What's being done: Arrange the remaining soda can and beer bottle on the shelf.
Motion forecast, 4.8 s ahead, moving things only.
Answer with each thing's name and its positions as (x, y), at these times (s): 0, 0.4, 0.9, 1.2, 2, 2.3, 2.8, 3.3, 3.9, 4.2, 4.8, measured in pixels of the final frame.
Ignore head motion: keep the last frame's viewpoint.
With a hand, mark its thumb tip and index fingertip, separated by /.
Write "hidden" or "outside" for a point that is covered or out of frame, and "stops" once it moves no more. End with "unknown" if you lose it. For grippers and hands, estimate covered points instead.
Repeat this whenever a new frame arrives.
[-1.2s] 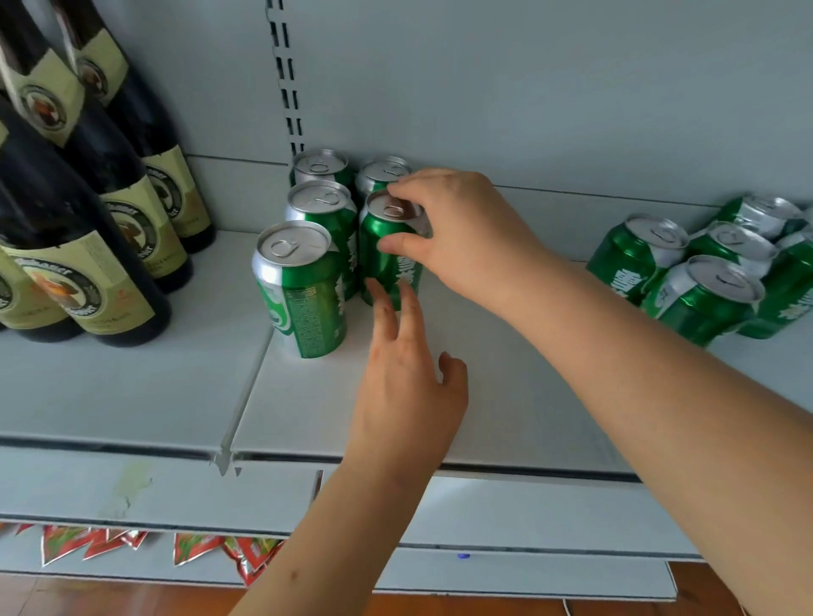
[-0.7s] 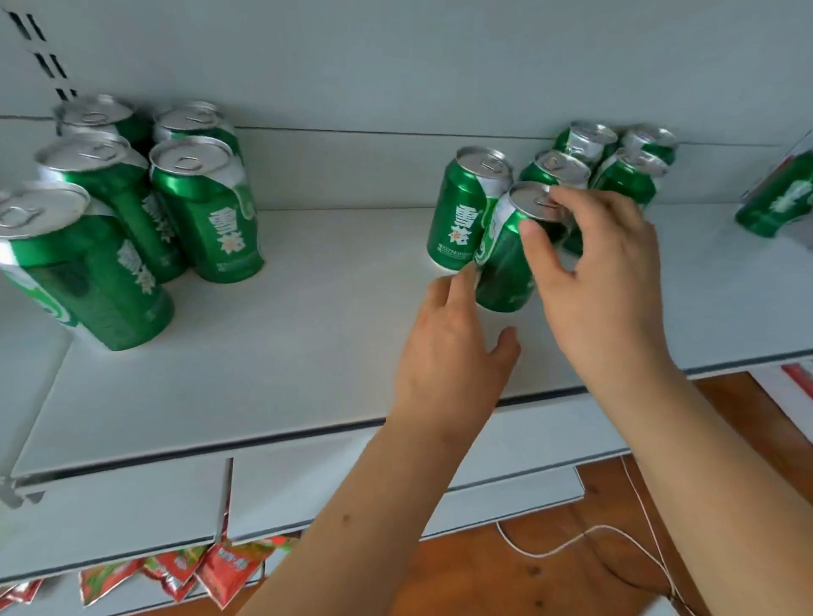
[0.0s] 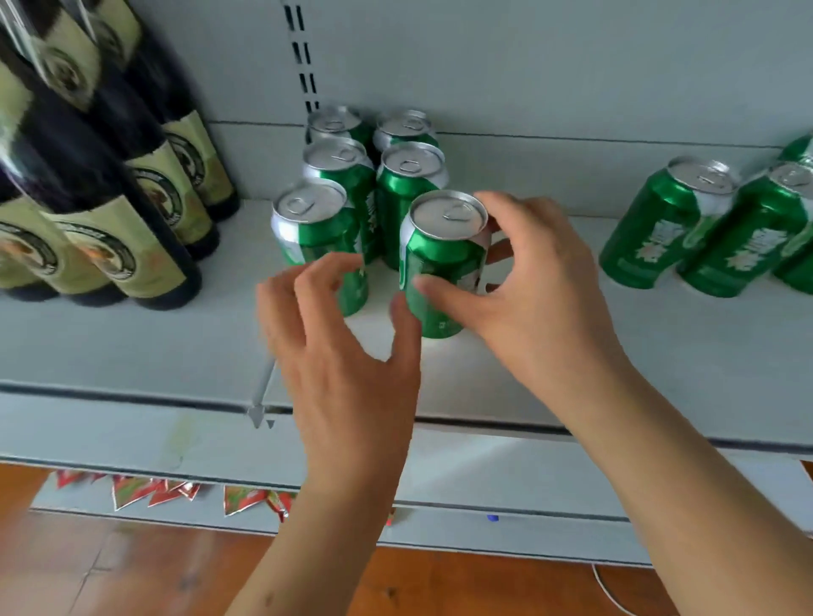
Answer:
green soda can: (443, 263) (397, 252) stops
green soda can: (663, 225) (663, 225) (663, 225) (667, 222) (468, 175) (472, 151) stops
green soda can: (750, 231) (750, 231) (750, 231) (750, 231) (750, 231) (750, 231) (747, 235) (490, 212) (489, 197) stops
green soda can: (799, 267) (799, 267) (799, 267) (799, 267) (799, 267) (799, 267) (799, 267) (799, 267) (799, 267) outside (547, 267)
left hand: (392, 299)/(346, 259) (345, 324)/(283, 250) (613, 321)/(596, 256) (666, 270)/(616, 244) (489, 273)/(443, 180) (749, 302)/(670, 228) (676, 279)/(650, 224) (432, 297)/(381, 211) (803, 294)/(764, 228) outside/(779, 236) (445, 339)/(407, 224)
right hand: (416, 279)/(458, 203) (364, 273)/(423, 203) (647, 191)/(711, 111) (660, 235)/(674, 171) (468, 189)/(474, 116) (740, 163)/(748, 133) (694, 248)/(716, 164) (468, 227)/(476, 157) outside outside (523, 290)/(559, 187)

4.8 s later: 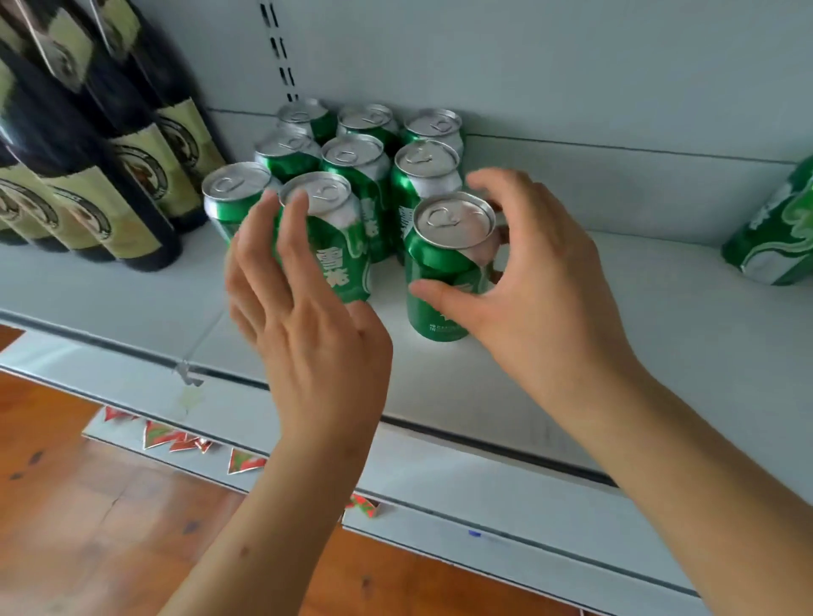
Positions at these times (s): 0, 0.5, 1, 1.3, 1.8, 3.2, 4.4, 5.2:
green soda can: (448, 267) (394, 235) stops
green soda can: (775, 231) (775, 231) (788, 213) (665, 198) (497, 179) (518, 140) stops
green soda can: outside outside outside outside hidden (544, 233) hidden (555, 191)
green soda can: hidden hidden hidden hidden hidden hidden outside (616, 295)
left hand: (337, 326)/(299, 209) (421, 325)/(432, 231) (722, 300)/(683, 243) (656, 252)/(630, 205) (453, 257)/(410, 183) (492, 245)/(488, 178) outside (563, 334)/(467, 249)
right hand: (409, 286)/(462, 185) (500, 186)/(558, 126) (773, 201)/outside (636, 197)/(681, 145) (474, 187)/(510, 127) (503, 247)/(543, 178) outside (539, 318)/(575, 221)

